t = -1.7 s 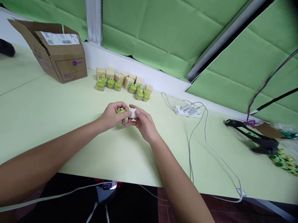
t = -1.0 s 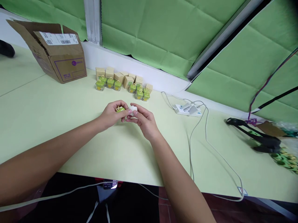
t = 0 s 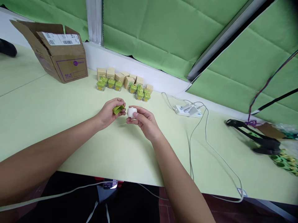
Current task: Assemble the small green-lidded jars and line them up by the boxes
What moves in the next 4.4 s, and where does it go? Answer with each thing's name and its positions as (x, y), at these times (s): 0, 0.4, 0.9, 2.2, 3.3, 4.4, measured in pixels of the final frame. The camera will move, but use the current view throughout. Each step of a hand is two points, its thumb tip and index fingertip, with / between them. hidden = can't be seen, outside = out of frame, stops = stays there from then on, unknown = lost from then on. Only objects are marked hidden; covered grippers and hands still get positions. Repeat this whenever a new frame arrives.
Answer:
green jar lid: (118, 110) (122, 108) (125, 104) (128, 106) stops
left hand: (124, 104)/(123, 105) (127, 101)/(126, 103) (130, 103)/(129, 99) (131, 111)/(132, 101) (131, 112)/(133, 100) (130, 109)/(132, 102)
right hand: (133, 113)/(129, 108) (127, 114)/(126, 108) (135, 108)/(135, 105) (132, 111)/(135, 104) (134, 111)/(134, 103) (131, 112)/(133, 107)

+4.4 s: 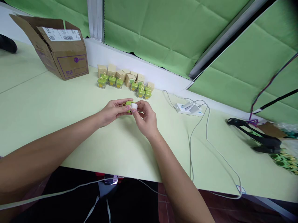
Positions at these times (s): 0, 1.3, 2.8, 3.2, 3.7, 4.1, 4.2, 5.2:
left hand: (131, 107)/(133, 100) (131, 106)/(134, 99) (133, 110)/(137, 107) (132, 109)/(136, 108) (131, 108)/(137, 110) (134, 110)/(136, 107) (135, 111)/(136, 106) (134, 109)/(136, 104)
right hand: (132, 109)/(134, 105) (132, 109)/(134, 105) (129, 114)/(129, 105) (128, 115)/(129, 106) (127, 115)/(130, 107) (130, 115)/(131, 105) stops

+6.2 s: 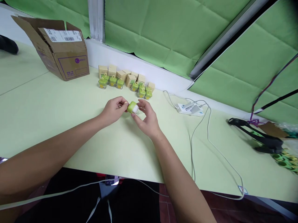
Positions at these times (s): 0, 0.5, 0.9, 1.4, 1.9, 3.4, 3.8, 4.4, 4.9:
green jar lid: (132, 107) (134, 113) (133, 115) (148, 104) (135, 108) (132, 112) (140, 112) (146, 111) (149, 110)
clear jar base: hidden hidden hidden (139, 110) (130, 114) (132, 117) (139, 115) (146, 115) (149, 114)
left hand: (130, 104)/(128, 107) (133, 110)/(130, 112) (135, 108)/(133, 109) (131, 116)/(131, 104) (134, 120)/(134, 107) (129, 115)/(134, 108) (120, 113)/(118, 115) (121, 114)/(121, 117) (121, 115)/(122, 119)
right hand: (132, 114)/(137, 101) (131, 114)/(130, 110) (134, 110)/(136, 111) (153, 101)/(152, 104) (140, 104)/(140, 106) (135, 110)/(133, 111) (144, 109)/(140, 110) (150, 110)/(147, 109) (154, 109)/(150, 109)

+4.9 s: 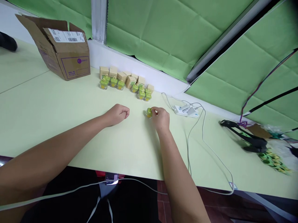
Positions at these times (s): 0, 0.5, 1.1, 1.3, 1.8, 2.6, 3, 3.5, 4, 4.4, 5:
green jar lid: (149, 111) (144, 101) (134, 90) stops
clear jar base: (149, 115) (144, 105) (134, 94) stops
green jar lid: (104, 82) (104, 82) (104, 82) (104, 82) (102, 84) (131, 109) (138, 107) (138, 107) (137, 105) (136, 104) hidden
clear jar base: (103, 87) (103, 87) (103, 87) (103, 87) (102, 87) (128, 113) (126, 112) hidden hidden hidden hidden
left hand: (123, 116)/(124, 119) (125, 118)/(126, 120) (125, 118)/(126, 120) (125, 118)/(126, 120) (131, 113)/(128, 112) (132, 114)/(132, 102) (129, 115)/(128, 105) (126, 99)/(127, 98) (134, 109)/(134, 101) (132, 110)/(135, 101) (134, 111)/(137, 105)
right hand: (154, 111)/(150, 110) (149, 100)/(145, 100) (138, 90)/(136, 90) (138, 90)/(137, 89) (105, 83)/(103, 83) (138, 106)/(136, 105) (142, 104)/(143, 104) (140, 104)/(142, 105) (138, 106)/(139, 103) (135, 105)/(135, 100) (135, 106)/(132, 102)

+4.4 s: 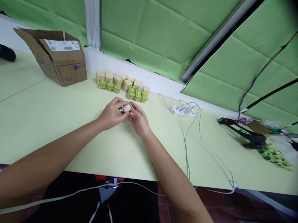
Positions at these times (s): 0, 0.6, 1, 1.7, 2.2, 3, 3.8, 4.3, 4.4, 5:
white jar insert: (127, 108) (126, 111) (128, 110) (122, 105) (121, 113) (120, 113) (120, 114) (119, 112) (119, 112) (118, 110)
left hand: (127, 112)/(130, 104) (129, 114)/(132, 108) (130, 113)/(132, 107) (123, 106)/(127, 103) (126, 113)/(126, 116) (126, 114)/(126, 115) (127, 115)/(127, 118) (125, 113)/(125, 114) (125, 113)/(126, 113) (127, 111)/(125, 112)
right hand: (130, 107)/(130, 103) (129, 108)/(127, 105) (130, 108)/(127, 103) (133, 105)/(133, 104) (126, 109)/(125, 106) (126, 109)/(125, 106) (125, 110)/(125, 106) (131, 105)/(125, 109) (130, 106)/(126, 109) (131, 107)/(131, 108)

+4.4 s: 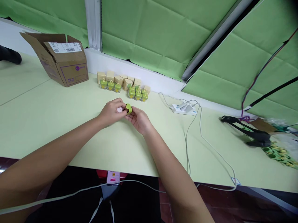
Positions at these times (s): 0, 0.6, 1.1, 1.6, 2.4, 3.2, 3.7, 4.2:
green jar lid: (129, 108) (127, 107) (127, 108) (130, 109) (135, 116) stops
white jar insert: (120, 110) (119, 108) (118, 108) (119, 108) (120, 111) (114, 102) (118, 100) (124, 106)
left hand: (126, 111)/(126, 111) (127, 109)/(125, 110) (126, 109)/(124, 111) (125, 109)/(123, 111) (125, 112)/(126, 113) (113, 104)/(115, 95) (121, 101)/(116, 95) (127, 111)/(125, 102)
right hand: (131, 104)/(126, 107) (131, 105)/(132, 106) (130, 105)/(129, 106) (130, 105)/(129, 103) (136, 109)/(133, 106) (141, 106)/(140, 105) (139, 106)/(141, 108) (137, 105)/(138, 105)

